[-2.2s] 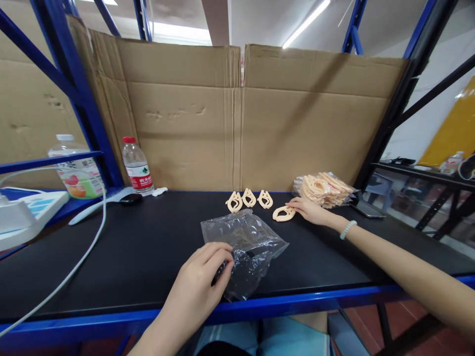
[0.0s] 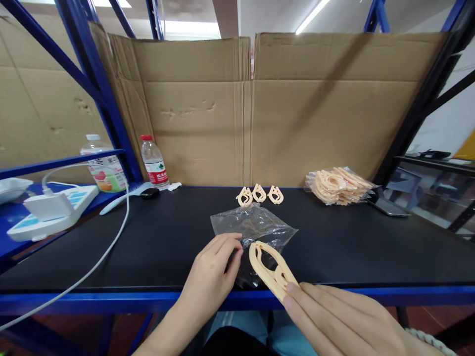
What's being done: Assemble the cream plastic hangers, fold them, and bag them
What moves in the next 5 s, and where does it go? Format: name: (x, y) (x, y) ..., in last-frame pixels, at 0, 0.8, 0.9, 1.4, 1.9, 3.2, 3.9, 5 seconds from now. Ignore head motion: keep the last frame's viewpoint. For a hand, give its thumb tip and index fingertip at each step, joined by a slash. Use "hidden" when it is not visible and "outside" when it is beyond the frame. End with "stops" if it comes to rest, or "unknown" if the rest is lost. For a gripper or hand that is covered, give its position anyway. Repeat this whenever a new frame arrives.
clear plastic bag: (252, 235) (259, 240) (256, 242) (261, 244) (272, 252) (269, 248) hidden (268, 247)
cream folding hanger: (274, 271) (259, 236) (260, 233) (267, 236) (279, 248) (275, 229) (271, 226) (269, 224)
left hand: (239, 250)/(244, 254) (244, 256)/(250, 257) (245, 258)/(251, 260) (243, 253)/(243, 233) (265, 256)/(256, 231) (265, 254)/(256, 231) unknown
right hand: outside/(284, 311) (277, 267)/(262, 253) (277, 259)/(263, 247) (291, 258)/(278, 254) (310, 279)/(296, 269) (300, 252)/(288, 246) (301, 255)/(286, 248) (306, 258)/(283, 243)

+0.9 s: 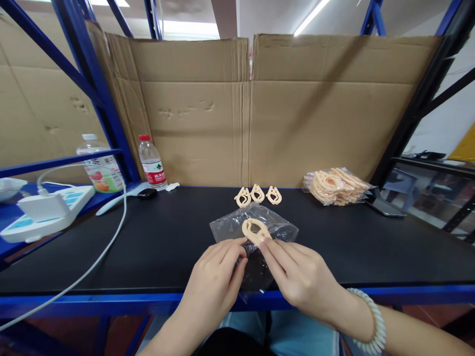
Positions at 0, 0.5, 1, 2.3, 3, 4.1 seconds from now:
clear plastic bag: (254, 242) (259, 244) (269, 252) (267, 248) hidden (266, 247)
cream folding hanger: (258, 233) (265, 236) (277, 248) (273, 228) (269, 226) (267, 224)
left hand: (242, 258)/(249, 260) (241, 253)/(241, 233) (263, 256)/(254, 231) (262, 254)/(255, 231) unknown
right hand: (274, 259)/(261, 247) (288, 258)/(275, 254) (308, 279)/(293, 269) (298, 251)/(286, 246) (299, 254)/(283, 248) (303, 257)/(280, 242)

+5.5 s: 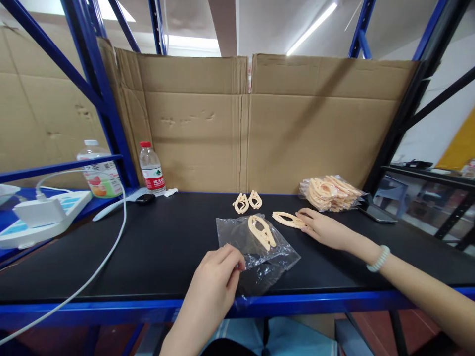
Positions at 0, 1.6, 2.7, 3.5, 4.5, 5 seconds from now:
clear plastic bag: (256, 253) (254, 249) (245, 246) (255, 250) stops
cream folding hanger: (289, 220) (291, 297) (259, 228) stops
cream folding hanger: (255, 200) (255, 200) (255, 200) (261, 202) (288, 225) (311, 266)
left hand: (232, 268)/(243, 274) (245, 288)/(253, 263) (241, 288)/(256, 259) (238, 288)/(251, 263) stops
right hand: (303, 226)/(296, 218) outside (266, 257)/(268, 259) (261, 201)/(258, 198) (307, 238)/(297, 236) (365, 315)/(334, 295)

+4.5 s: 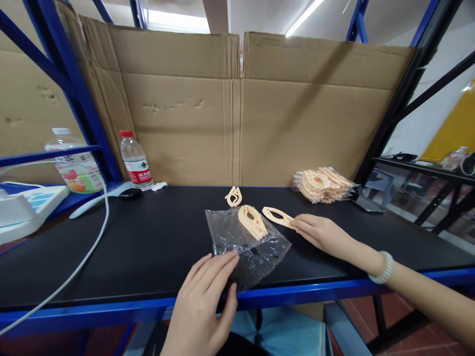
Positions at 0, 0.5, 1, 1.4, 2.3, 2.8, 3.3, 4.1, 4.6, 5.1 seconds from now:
cream folding hanger: (281, 218) (303, 259) (272, 277) (232, 240) (221, 232) stops
cream folding hanger: (234, 197) (234, 197) (234, 197) (234, 197) (234, 197) (233, 200) (254, 202) (289, 244) (293, 254) (311, 248)
right hand: (299, 230)/(289, 228) (353, 303)/(325, 286) (316, 341)/(284, 330) (246, 274)/(238, 266) (255, 198)/(240, 193) (244, 196)/(228, 193) (265, 206)/(258, 204) (319, 291)/(301, 265) (327, 298)/(302, 289) (368, 316)/(347, 284)

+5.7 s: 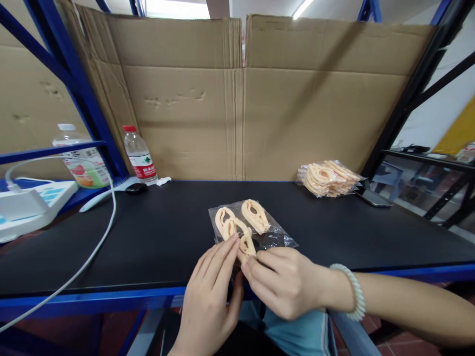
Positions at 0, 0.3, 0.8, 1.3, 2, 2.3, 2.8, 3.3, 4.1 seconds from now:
cream folding hanger: (240, 239) (231, 224) (226, 220) (226, 218) (226, 222) stops
left hand: (234, 274)/(244, 244) (232, 272)/(239, 240) (233, 273)/(240, 240) (233, 272)/(238, 239) (232, 271)/(236, 237) (220, 282)/(223, 244) (219, 266)/(220, 269) (216, 247)/(213, 251) (212, 241)/(216, 245)
right hand: (254, 282)/(254, 282) (235, 258)/(237, 257) (233, 254)/(230, 250) (236, 253)/(227, 241) (250, 253)/(235, 248) (293, 236)/(276, 221) (286, 247)/(288, 247) (277, 219)/(279, 226) (265, 227)/(267, 229)

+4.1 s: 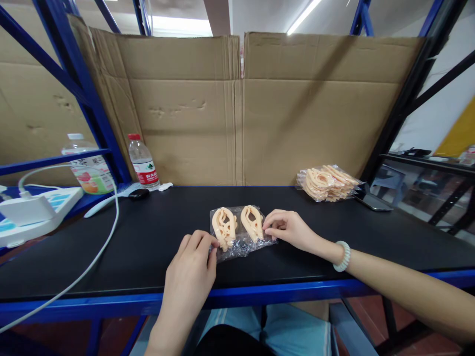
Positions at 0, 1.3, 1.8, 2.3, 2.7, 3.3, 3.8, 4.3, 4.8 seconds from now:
clear plastic bag: (241, 233) (243, 252) (247, 263) (248, 277) (247, 289) (250, 257) (235, 208) stops
cream folding hanger: (252, 225) (255, 241) (261, 251) (264, 260) (265, 269) (264, 250) (246, 213) (244, 214) hidden
cream folding hanger: (252, 222) (255, 238) (261, 248) (264, 257) (265, 266) (264, 245) (246, 211) (244, 213) hidden
cream folding hanger: (223, 229) (224, 245) (227, 257) (227, 265) (227, 274) (234, 258) (222, 213) (222, 216) hidden
cream folding hanger: (225, 227) (225, 243) (229, 255) (229, 263) (230, 272) (236, 254) (223, 211) (224, 214) hidden
left hand: (211, 246)/(215, 250) (211, 294)/(213, 285) (208, 298)/(214, 295) (213, 296)/(244, 270) (217, 293)/(250, 290) (226, 262)/(244, 244) (230, 194)/(229, 199) (220, 195)/(215, 192) (241, 221)/(237, 203)
right hand: (264, 232)/(266, 234) (294, 299)/(275, 260) (291, 304)/(279, 252) (287, 319)/(261, 255) (287, 292)/(265, 285) (281, 257)/(261, 244) (240, 190)/(247, 198) (250, 192)/(254, 196) (235, 218)/(234, 203)

